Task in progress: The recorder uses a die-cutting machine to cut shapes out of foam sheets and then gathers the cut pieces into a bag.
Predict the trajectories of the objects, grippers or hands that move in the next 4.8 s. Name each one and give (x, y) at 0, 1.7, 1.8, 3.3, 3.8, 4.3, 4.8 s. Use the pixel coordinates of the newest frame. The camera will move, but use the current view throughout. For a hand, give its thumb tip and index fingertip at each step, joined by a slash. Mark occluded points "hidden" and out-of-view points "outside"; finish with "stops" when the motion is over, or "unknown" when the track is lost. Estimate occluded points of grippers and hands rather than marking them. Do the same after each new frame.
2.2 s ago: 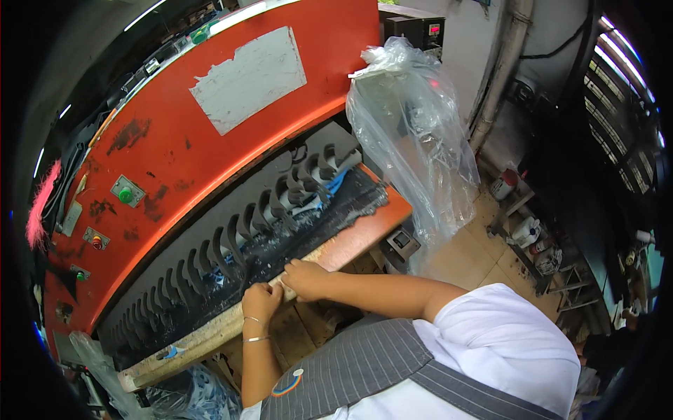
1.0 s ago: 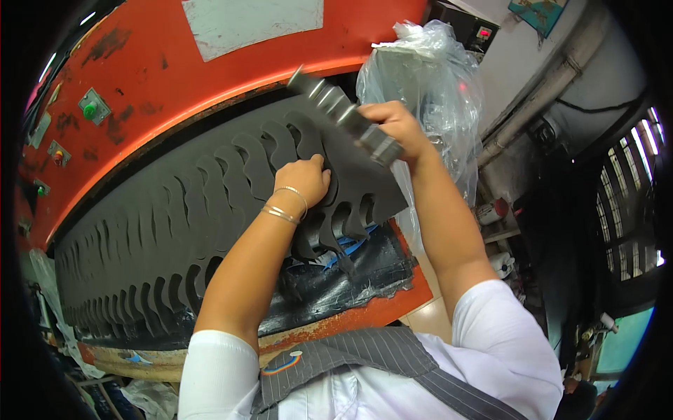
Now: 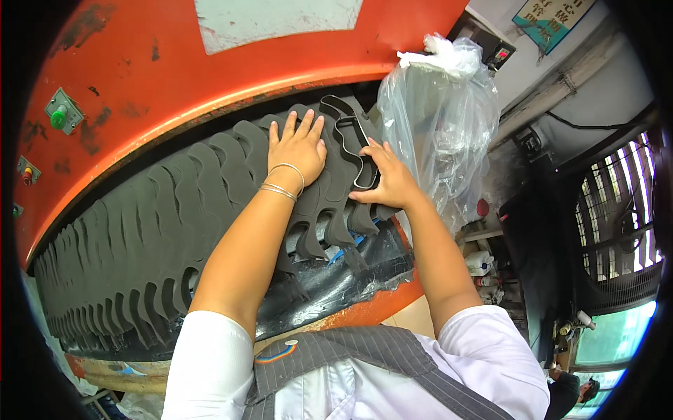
wavy metal cutting die: (352, 142) hidden hidden (359, 191) (365, 202) (371, 210) (385, 215)
sliding press table with black mat: (268, 310) (265, 313) (266, 314) (385, 413) stops
left hand: (319, 145)/(318, 120) (215, 351)/(210, 342) (218, 355)/(212, 346) (415, 257)/(415, 250) (411, 279)/(407, 268) (413, 282)/(412, 280) (417, 286)/(413, 283)
right hand: (354, 198)/(362, 154) (258, 359)/(246, 337) (260, 360)/(246, 337) (405, 244)/(400, 242) (416, 266)/(415, 265) (423, 274)/(427, 274) (426, 280)/(431, 277)

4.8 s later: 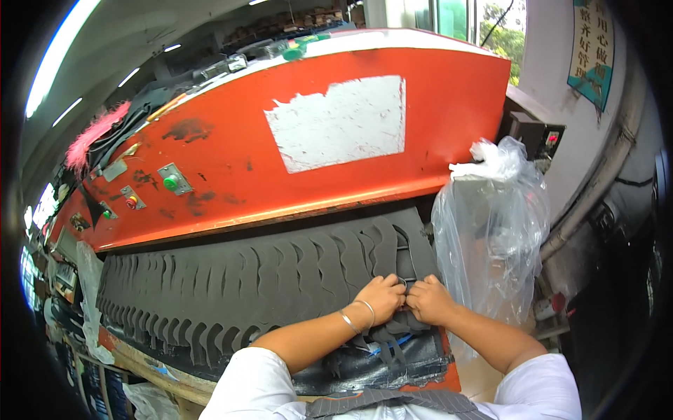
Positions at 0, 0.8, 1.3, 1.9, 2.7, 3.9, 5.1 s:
wavy metal cutting die: (405, 262) (427, 231) (368, 307) (319, 370) (314, 378) stops
large dark gray foam sheet: (252, 283) (265, 279) (269, 284) stops
bunch of wavy gray foam pieces: hidden hidden hidden (301, 392) (219, 283) (250, 262) (275, 272)
bunch of wavy gray foam pieces: hidden hidden hidden hidden (378, 256) (415, 249) (391, 276)
left hand: (398, 307)/(396, 304) (392, 294)/(395, 272) (359, 335)/(382, 322) outside/(295, 384) (231, 288)/(230, 276) (266, 270)/(258, 268) (288, 276)/(276, 267)
right hand: (409, 306)/(414, 306) (456, 234)/(450, 234) (406, 409)/(406, 394) (321, 417)/(314, 405) (368, 248)/(396, 246) (402, 259)/(416, 242) (382, 277)/(417, 238)

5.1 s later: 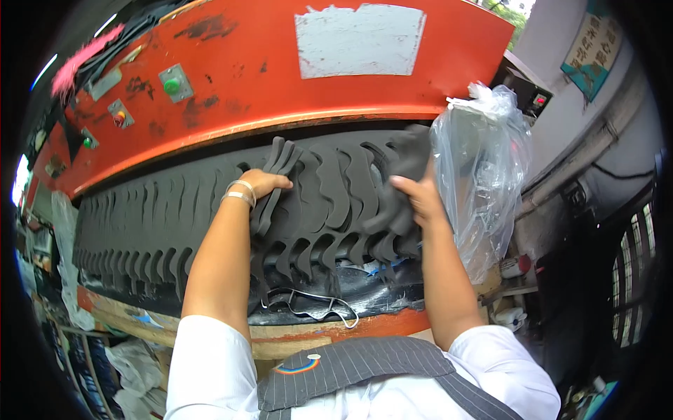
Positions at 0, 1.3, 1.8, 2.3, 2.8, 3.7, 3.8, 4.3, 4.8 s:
large clear plastic bag: (478, 178) (478, 178) (478, 178) (450, 166) (485, 188) stops
bunch of wavy gray foam pieces: (273, 184) (194, 192) (426, 195) (486, 176) (453, 203) hidden hidden hidden hidden
bunch of wavy gray foam pieces: (400, 184) (343, 168) (460, 160) (434, 243) hidden hidden hidden hidden hidden
bunch of wavy gray foam pieces: hidden hidden hidden hidden hidden (287, 193) (284, 196) (286, 194) (269, 184)
bunch of wavy gray foam pieces: hidden hidden hidden hidden hidden (341, 187) (337, 190) (324, 183) (343, 189)
left hand: (290, 185)/(272, 180) (224, 203)/(205, 194) (415, 212)/(430, 170) (498, 160)/(489, 166) (465, 172)/(430, 182) (300, 183)/(274, 191) (298, 183)/(278, 195) (306, 194)/(278, 190) (296, 201)/(270, 183)
right hand: (395, 181)/(422, 151) (339, 161)/(342, 147) (462, 182)/(460, 175) (434, 244)/(433, 241) (496, 250)/(498, 252) (327, 172)/(346, 176) (324, 184)/(348, 174) (324, 172)/(321, 175) (343, 195)/(337, 182)

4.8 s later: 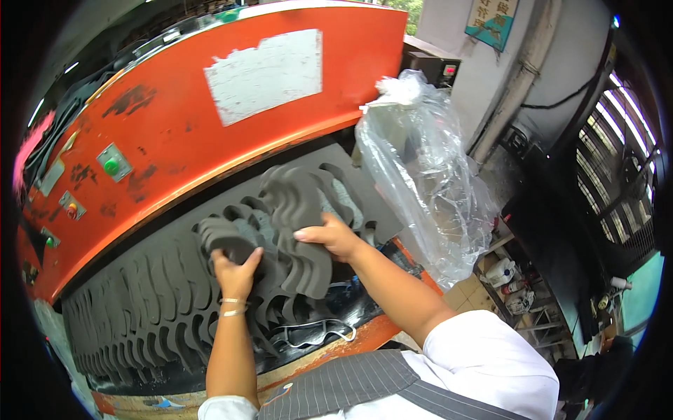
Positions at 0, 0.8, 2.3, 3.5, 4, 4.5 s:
bunch of wavy gray foam pieces: (229, 244) (410, 186) hidden hidden hidden hidden
bunch of wavy gray foam pieces: hidden hidden (143, 300) (151, 296) (163, 290) (158, 297)
bunch of wavy gray foam pieces: hidden hidden (197, 284) (158, 285) (173, 274) (190, 274)
left hand: (259, 251)/(230, 242) (423, 180)/(385, 181) (149, 293)/(141, 286) (150, 292)/(139, 280) (163, 284)/(162, 279) (160, 292)/(156, 282)
right hand: (300, 233)/(290, 221) (431, 236)/(435, 228) (194, 282)/(190, 267) (151, 291)/(153, 269) (161, 280)/(188, 249) (179, 280)/(183, 272)

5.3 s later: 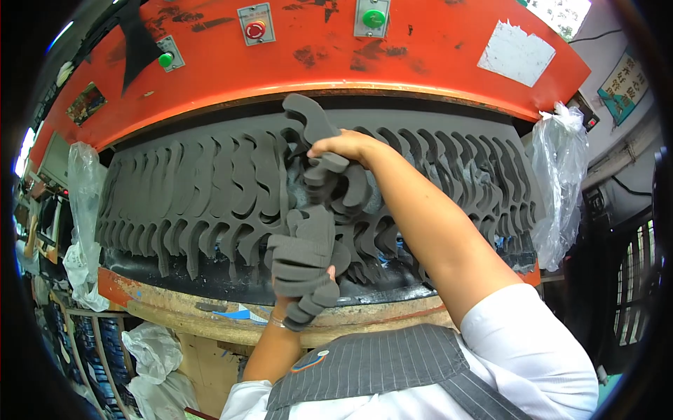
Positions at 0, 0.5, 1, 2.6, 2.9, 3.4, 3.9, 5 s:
bunch of wavy gray foam pieces: (305, 262) (334, 281) (579, 142) hidden hidden hidden hidden hidden
bunch of wavy gray foam pieces: (328, 157) (316, 146) (589, 154) hidden hidden hidden hidden hidden
bunch of wavy gray foam pieces: hidden hidden hidden hidden hidden hidden (121, 166) (110, 176)
bunch of wavy gray foam pieces: hidden hidden hidden hidden (268, 175) (263, 172) (211, 283) (219, 164)
left hand: (324, 265)/(310, 249) (317, 292)/(292, 251) (590, 118)/(580, 106) (322, 385)/(316, 360) (201, 364)/(200, 346) (112, 177)/(112, 172) (127, 157)/(124, 163) (112, 164)/(115, 165)
right hand: (315, 151)/(335, 137) (310, 139)/(328, 125) (587, 158)/(597, 160) (269, 172)/(280, 142) (244, 171)/(275, 155) (247, 156)/(271, 136) (195, 326)/(226, 247) (198, 146)/(224, 149)

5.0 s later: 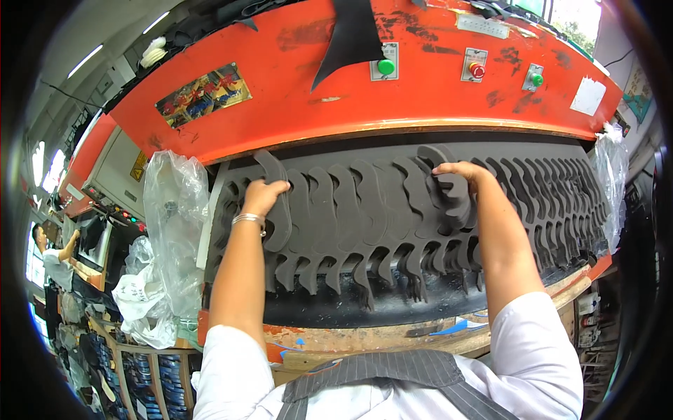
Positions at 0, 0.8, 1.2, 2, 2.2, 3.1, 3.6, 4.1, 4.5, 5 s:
bunch of wavy gray foam pieces: (273, 199) (285, 202) (257, 230) (314, 201) (318, 200) (314, 207) (315, 202) (329, 218) (513, 169) (619, 136)
bunch of wavy gray foam pieces: (450, 191) (457, 191) (427, 193) (457, 203) (529, 235) (414, 194) (412, 173) (456, 174) (643, 181) (601, 167)
left hand: (285, 184)/(275, 187) (306, 191)/(300, 190) (246, 214)/(256, 209) (326, 188)/(307, 189) (326, 187)/(310, 188) (326, 189)/(328, 193) (319, 182)/(318, 188) (371, 166)/(374, 162) (534, 141)/(531, 140) (616, 121)/(614, 123)
right hand: (436, 173)/(439, 177) (451, 177)/(454, 162) (414, 169)/(428, 171) (459, 182)/(452, 179) (515, 206)/(504, 194) (402, 166)/(400, 165) (390, 166)/(388, 172) (449, 155)/(443, 150) (646, 179)/(644, 166) (601, 170)/(601, 165)

